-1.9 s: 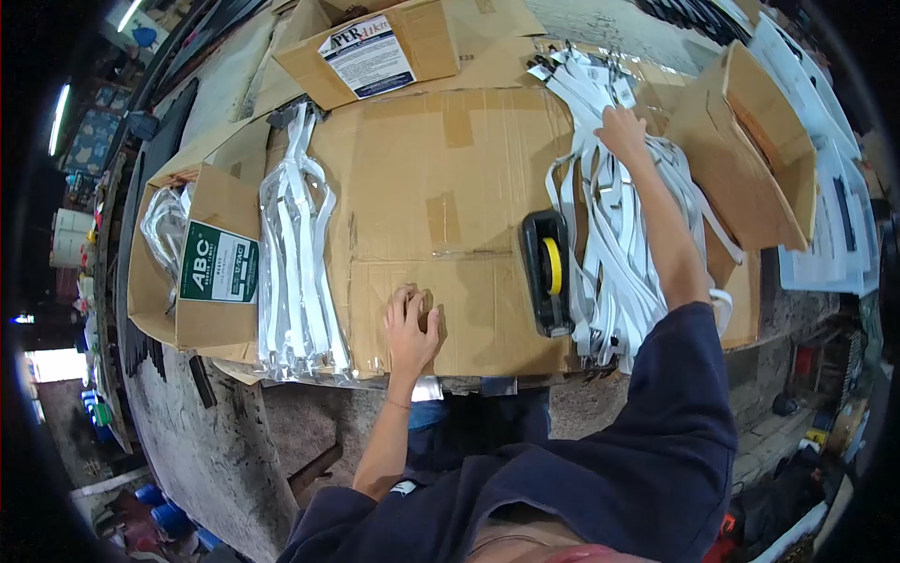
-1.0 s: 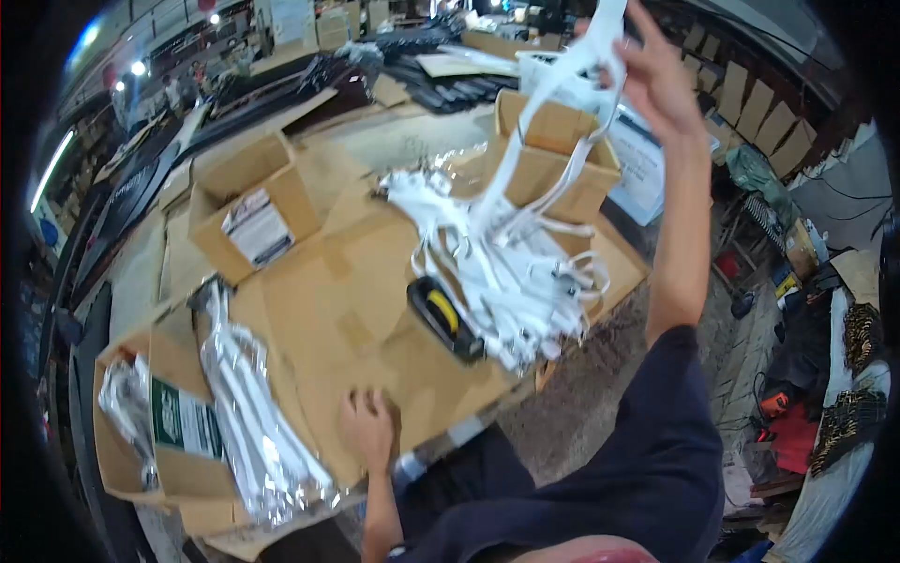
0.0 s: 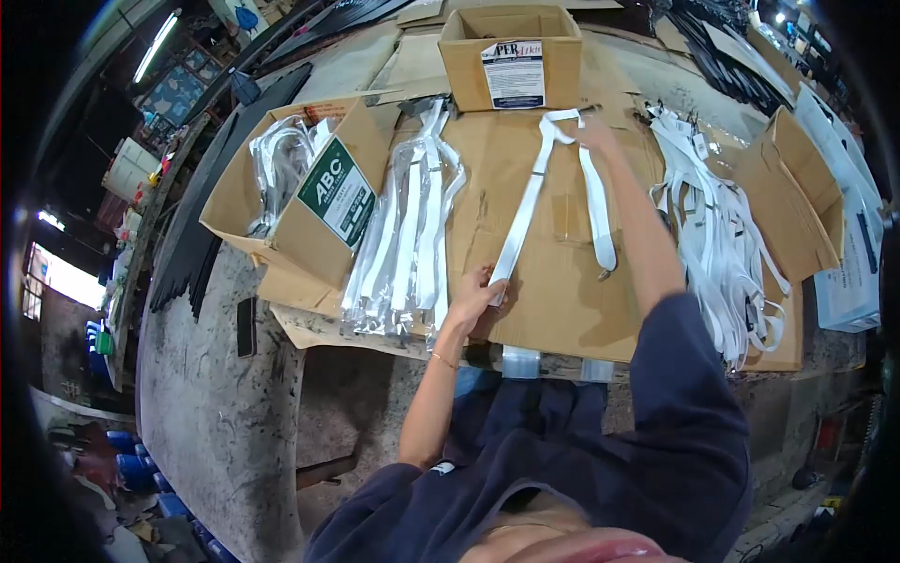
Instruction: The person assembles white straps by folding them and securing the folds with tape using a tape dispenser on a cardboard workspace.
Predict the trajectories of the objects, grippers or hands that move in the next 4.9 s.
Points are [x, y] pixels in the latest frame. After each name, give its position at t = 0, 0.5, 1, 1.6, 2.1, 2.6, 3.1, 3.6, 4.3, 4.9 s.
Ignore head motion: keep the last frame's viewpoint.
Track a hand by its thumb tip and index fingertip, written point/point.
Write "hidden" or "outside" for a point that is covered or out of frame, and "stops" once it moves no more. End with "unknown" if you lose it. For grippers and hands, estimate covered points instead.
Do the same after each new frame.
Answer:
white Y-shaped suspenders: [543, 162] [520, 221] [502, 226] stops
clear plastic sleeve: hidden hidden [520, 360] [523, 361] [535, 339] [504, 351] [466, 365] [458, 370] [449, 363] [457, 368]
left hand: [505, 281]/[501, 267] [490, 308]/[486, 294] [501, 380]/[512, 358] [520, 376]/[521, 349] [514, 354]/[502, 319] [510, 351]/[503, 327] [437, 331]/[447, 329] [443, 333]/[452, 340] [449, 343]/[432, 326] [454, 345]/[453, 345]
right hand: [563, 132]/[576, 132] [605, 297]/[608, 277] [541, 375]/[536, 363] [532, 361]/[535, 356] [548, 313]/[552, 306] unknown

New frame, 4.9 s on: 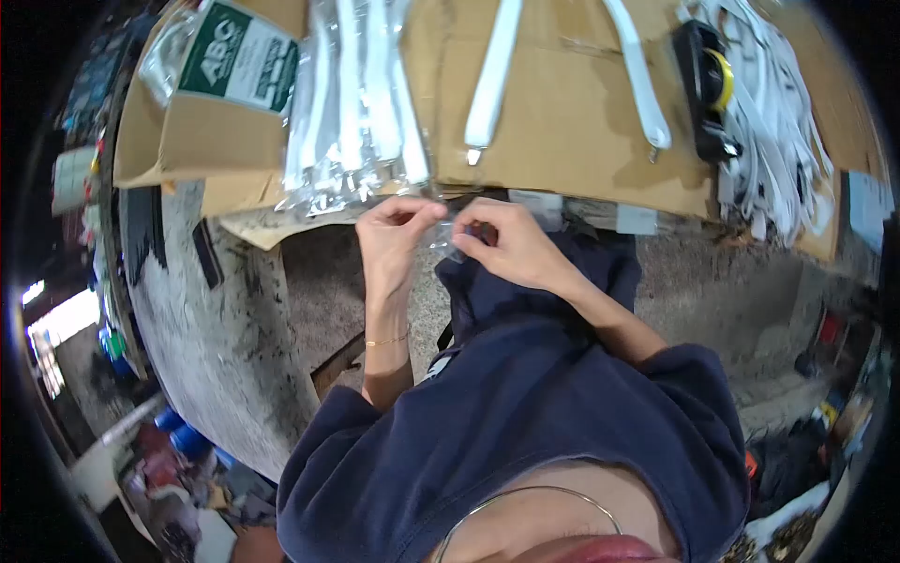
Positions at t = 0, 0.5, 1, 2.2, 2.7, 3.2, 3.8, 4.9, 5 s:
white Y-shaped suspenders: [499, 53] [499, 53] [487, 29] [534, 19] [533, 14] [531, 6] outside outside outside
clear plastic sleeve: [447, 239] [463, 238] [459, 218] [530, 211] [536, 198] [548, 149] [538, 94] [531, 77] [534, 75]
left hand: [437, 206]/[435, 206] [453, 200]/[462, 198] [428, 193]/[440, 189] [517, 183]/[516, 172] [534, 154]/[537, 154] [544, 120]/[547, 127] [537, 30]/[533, 25] outside outside
right hand: [459, 241]/[462, 231] [471, 207]/[470, 193] [468, 148]/[492, 141] [527, 155]/[534, 148] [531, 122]/[539, 93] [550, 65]/[539, 64] [546, 12]/[538, 23] outside outside

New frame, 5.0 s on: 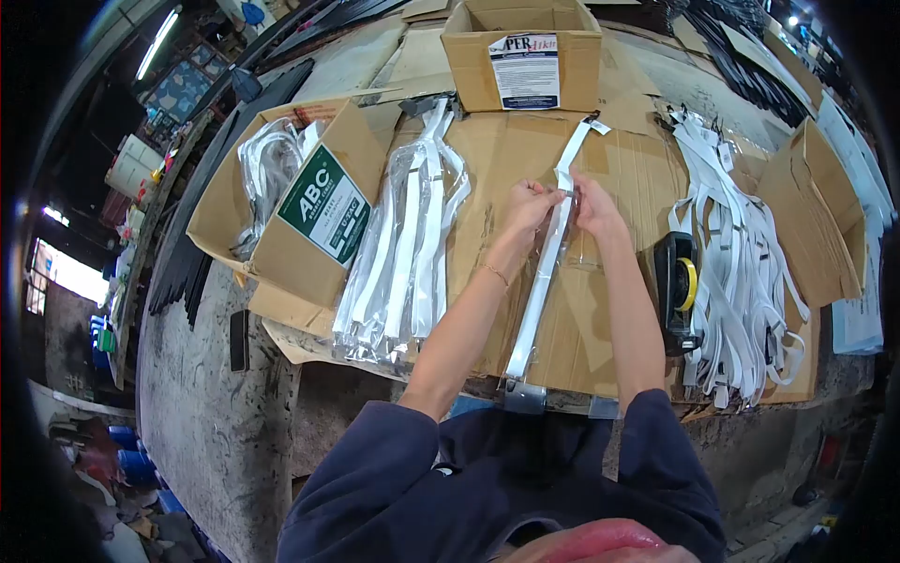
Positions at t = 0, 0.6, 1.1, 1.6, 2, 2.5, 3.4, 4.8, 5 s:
white Y-shaped suspenders: [560, 218] [553, 221] [547, 225] [544, 230] [553, 234] [567, 206] [544, 206] [591, 183] [563, 179]
clear plastic sleeve: [543, 286] [531, 296] [527, 301] [529, 297] [534, 296] [544, 280] [515, 278] [489, 250] [479, 238]
left hand: [563, 190]/[542, 187] [566, 193]/[548, 187] [560, 177]/[549, 171] [571, 172]/[565, 168] [574, 160]/[564, 158] [537, 339]/[542, 322] [467, 299]/[449, 306] [550, 105]/[543, 107] [528, 84]/[517, 81]
right hand: [564, 175]/[560, 180] [559, 176]/[557, 181] [576, 165]/[577, 177] [569, 155]/[564, 160] [573, 157]/[572, 164] [593, 129]/[591, 126] [590, 135]/[587, 139] [586, 216]/[585, 222] [582, 302]/[581, 306]

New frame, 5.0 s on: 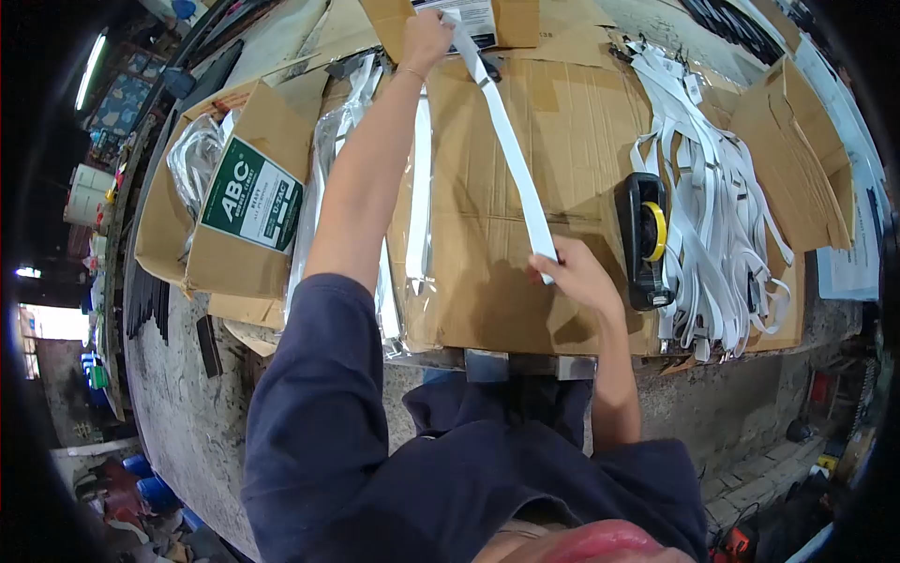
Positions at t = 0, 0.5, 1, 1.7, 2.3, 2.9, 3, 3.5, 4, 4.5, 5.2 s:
white Y-shaped suspenders: [501, 124] [518, 180] stops
clear plastic sleeve: [420, 197] [409, 225] stops
clear plastic sleeve: hidden hidden [481, 369] [490, 352] [526, 376] [576, 407] [580, 409] [529, 370] [542, 376] [488, 386] [524, 379]
left hand: [455, 25]/[443, 24] [437, 358]/[433, 357] [444, 379]/[441, 376] [469, 354]/[470, 327] [468, 353]/[471, 326] [558, 366]/[568, 355] [562, 358]/[569, 353] [495, 286]/[498, 301] [547, 333]/[549, 331] [545, 333]/[541, 315] [544, 340]/[546, 335]
right hand: [534, 260]/[534, 263] [559, 317]/[566, 296] [502, 378]/[499, 372] [507, 333]/[508, 328] unknown

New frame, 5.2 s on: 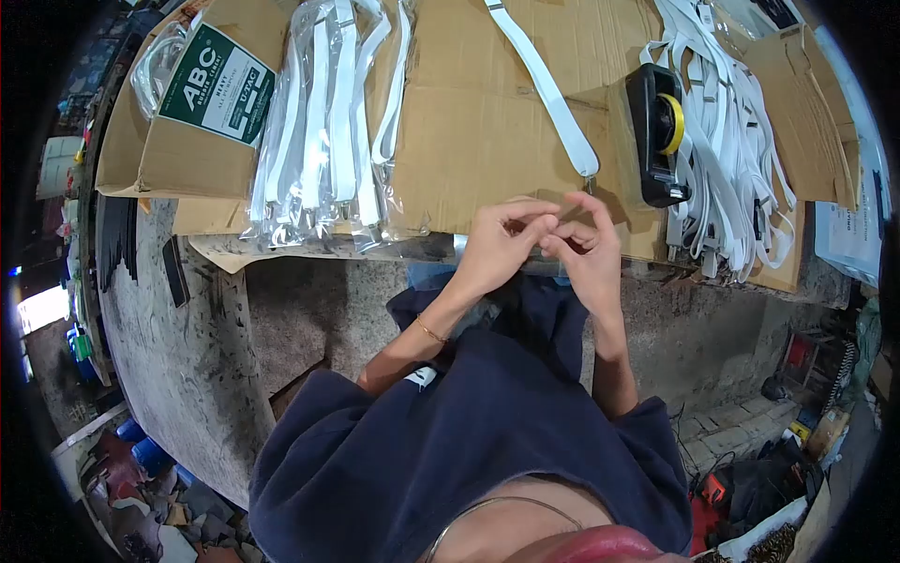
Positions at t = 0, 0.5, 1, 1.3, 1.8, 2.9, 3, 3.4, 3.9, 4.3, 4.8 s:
clear plastic sleeve: [527, 267] [524, 261] [512, 258] [504, 252] [365, 156] [530, 327] [533, 321] [526, 304] [519, 289] [510, 276] [505, 274]
left hand: [553, 220]/[554, 215] [528, 214]/[531, 203] [526, 210]/[530, 204] [521, 226]/[522, 220] [277, 82]/[308, 86] [559, 266]/[561, 202] [567, 247]/[571, 219] [570, 225]/[569, 213] [547, 199]/[542, 182] [527, 206]/[525, 197] [531, 210]/[522, 190]
right hand: [542, 239]/[562, 198] [537, 240]/[557, 195] [527, 235]/[549, 191] [519, 240]/[538, 195] [513, 334]/[510, 323] [566, 257]/[598, 169] [573, 264]/[608, 178] [560, 247]/[575, 208] [544, 244]/[562, 201] [534, 242]/[551, 197] [531, 239]/[551, 195]

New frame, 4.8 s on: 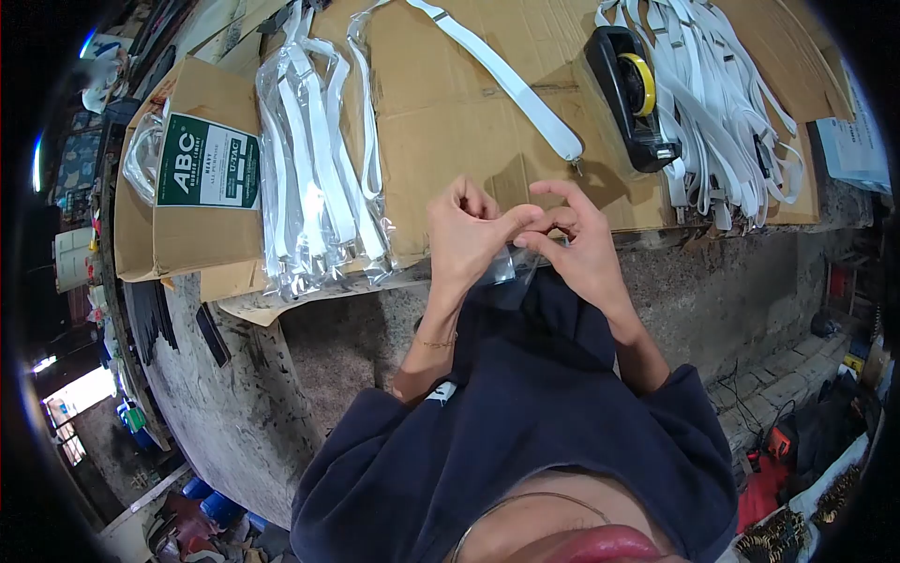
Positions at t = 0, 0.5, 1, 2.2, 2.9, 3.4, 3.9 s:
clear plastic sleeve: [506, 279] [512, 280] [518, 273] [537, 244] [530, 261] [547, 267] [558, 227]
left hand: [517, 210]/[506, 193] [529, 223]/[529, 217] [527, 207]/[522, 178] [528, 215]/[530, 212] [527, 222]/[532, 222] [544, 225]/[547, 229] [558, 223]/[560, 221]
right hand: [522, 240]/[532, 191] [532, 237]/[544, 192] [530, 238]/[540, 192] [549, 205]/[540, 183] [538, 210]/[540, 168] [561, 206]/[569, 185] [563, 219]/[569, 186]

